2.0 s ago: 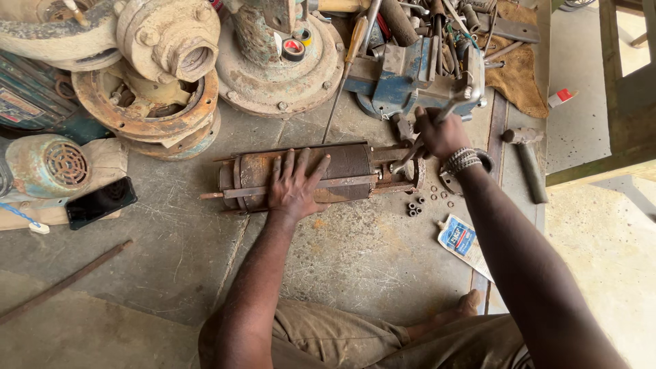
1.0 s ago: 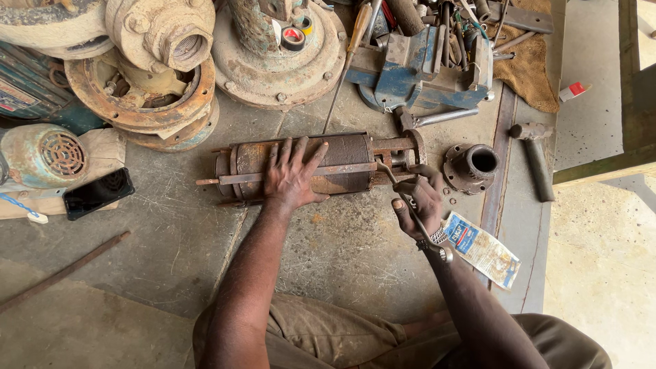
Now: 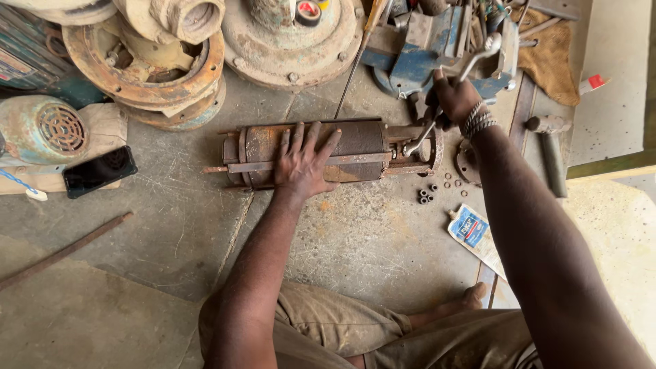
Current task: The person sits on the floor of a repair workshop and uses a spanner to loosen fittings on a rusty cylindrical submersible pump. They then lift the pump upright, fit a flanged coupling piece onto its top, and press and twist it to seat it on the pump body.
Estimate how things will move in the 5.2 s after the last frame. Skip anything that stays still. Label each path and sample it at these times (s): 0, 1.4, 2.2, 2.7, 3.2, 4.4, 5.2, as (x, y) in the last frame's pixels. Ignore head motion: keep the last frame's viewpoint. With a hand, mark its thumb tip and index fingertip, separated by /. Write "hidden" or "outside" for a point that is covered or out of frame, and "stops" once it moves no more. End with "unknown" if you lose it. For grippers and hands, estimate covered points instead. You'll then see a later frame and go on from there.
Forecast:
silver offset ring spanner: (447, 97) (428, 199) (468, 106) (421, 208) (419, 210) (409, 96) (420, 105)
left hand: (336, 194)/(334, 130) (328, 199)/(334, 134) (327, 199)/(330, 134) (322, 198)/(328, 134) (324, 198)/(328, 135) (330, 203)/(332, 138) (329, 200)/(327, 139)
right hand: (438, 69)/(431, 100) (414, 180)/(408, 178) (462, 78)/(448, 112) (408, 200)/(409, 197) (397, 205)/(399, 200) (396, 88)/(384, 107) (404, 87)/(413, 118)

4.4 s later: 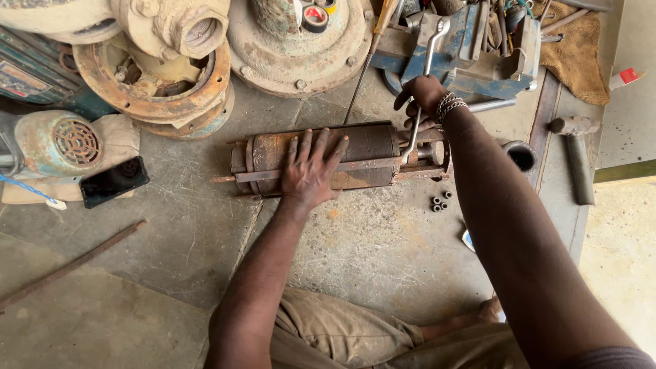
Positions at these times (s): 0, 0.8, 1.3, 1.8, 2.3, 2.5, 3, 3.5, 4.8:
silver offset ring spanner: (422, 92) (434, 101) (442, 106) (434, 203) (434, 207) (460, 165) (432, 95) (447, 91) (483, 113)
left hand: (341, 204)/(342, 138) (340, 201)/(338, 139) (333, 202)/(334, 140) (338, 197)/(339, 134) (340, 198)/(345, 134) (341, 203)/(346, 139) (343, 203)/(346, 138) (355, 195)/(342, 122) (363, 195)/(349, 124)
right hand: (409, 84)/(396, 104) (417, 82)/(427, 115) (426, 83)/(433, 112) (426, 195)/(430, 197) (412, 201)/(415, 190) (432, 133)/(420, 144) (417, 72)/(424, 107) (430, 68)/(434, 98) (466, 98)/(465, 112)

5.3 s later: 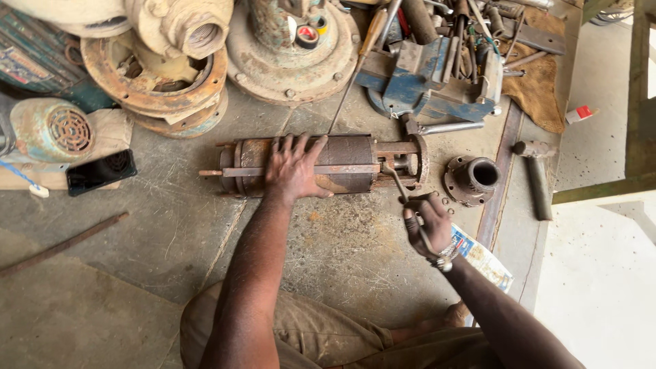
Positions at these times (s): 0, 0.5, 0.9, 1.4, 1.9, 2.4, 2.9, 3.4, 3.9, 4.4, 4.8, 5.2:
silver offset ring spanner: (416, 215) (408, 215) (432, 147) (437, 111) (420, 205) (401, 219) (419, 189) (394, 95) (413, 121) (428, 126) stops
left hand: (329, 200)/(321, 134) (318, 209)/(326, 140) (321, 211)/(329, 143) (322, 208)/(328, 139) (319, 204)/(325, 137) (315, 204)/(322, 138) (321, 206)/(326, 138) (318, 195)/(320, 129) (320, 208)/(326, 143) stops
right hand: (407, 207)/(406, 203) (404, 211)/(404, 210) (420, 144)/(405, 147) (431, 77)/(419, 111) (419, 195)/(410, 194) (386, 226)/(390, 216) (411, 157)/(407, 171) (378, 87)/(380, 96) (391, 107)/(401, 142) (405, 112)/(405, 136) (404, 114)/(405, 126) (405, 116)/(406, 139)

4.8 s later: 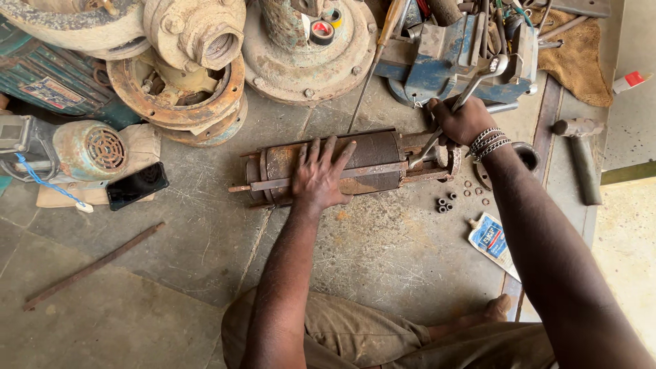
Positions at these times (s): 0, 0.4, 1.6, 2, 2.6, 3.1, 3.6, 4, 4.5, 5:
silver offset ring spanner: (453, 113) (456, 114) (464, 119) (465, 187) (448, 184) (435, 109) (473, 179) (448, 204) (429, 107) (476, 110)
right hand: (431, 102)/(432, 115) (432, 104)/(434, 128) (437, 114)/(441, 137) (442, 166)/(446, 176) (448, 152)/(430, 165) (421, 93)/(424, 125) (452, 154)/(458, 172) (435, 189)/(438, 190) (412, 95)/(417, 117) (452, 96)/(460, 124)

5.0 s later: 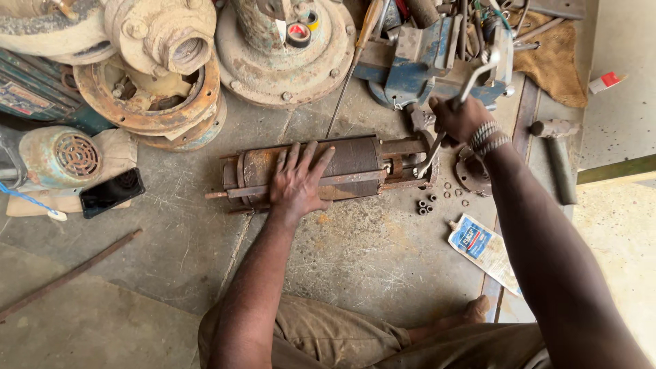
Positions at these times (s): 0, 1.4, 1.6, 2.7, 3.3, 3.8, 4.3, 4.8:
silver offset ring spanner: (454, 113) (441, 169) (407, 109) (414, 222) (431, 128) (429, 110) (449, 159) (421, 214)
right hand: (430, 99)/(439, 126) (413, 142)/(419, 165) (391, 100)/(395, 122) (399, 211)/(403, 208) (408, 125)/(412, 139) (411, 102)/(418, 129) (426, 139)/(430, 148) (407, 206)/(403, 199)

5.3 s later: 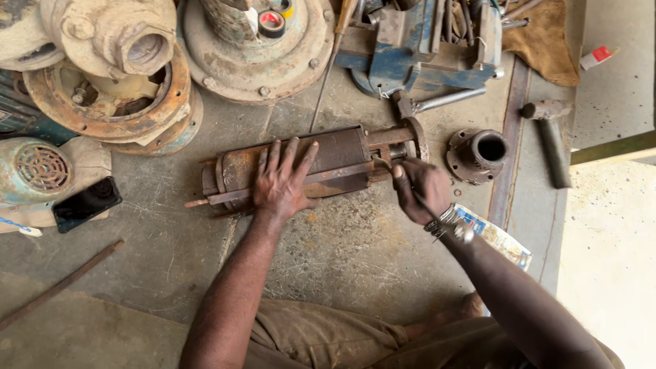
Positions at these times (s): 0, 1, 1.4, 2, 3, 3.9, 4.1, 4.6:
silver offset ring spanner: (418, 195) (420, 195) (401, 214) (390, 97) (392, 219) (414, 217) (425, 208) (434, 171)
left hand: (318, 208)/(312, 142) (318, 208)/(312, 140) (318, 205)/(310, 140) (320, 209)/(314, 144) (309, 206)/(303, 141) (327, 209)/(320, 142) stops
right hand: (398, 163)/(401, 179) (407, 176)/(401, 174) (385, 204)/(384, 189) (373, 84)/(385, 107) (374, 217)/(381, 206) (395, 206)/(397, 201) (403, 190)/(406, 193) (407, 143)/(404, 158)

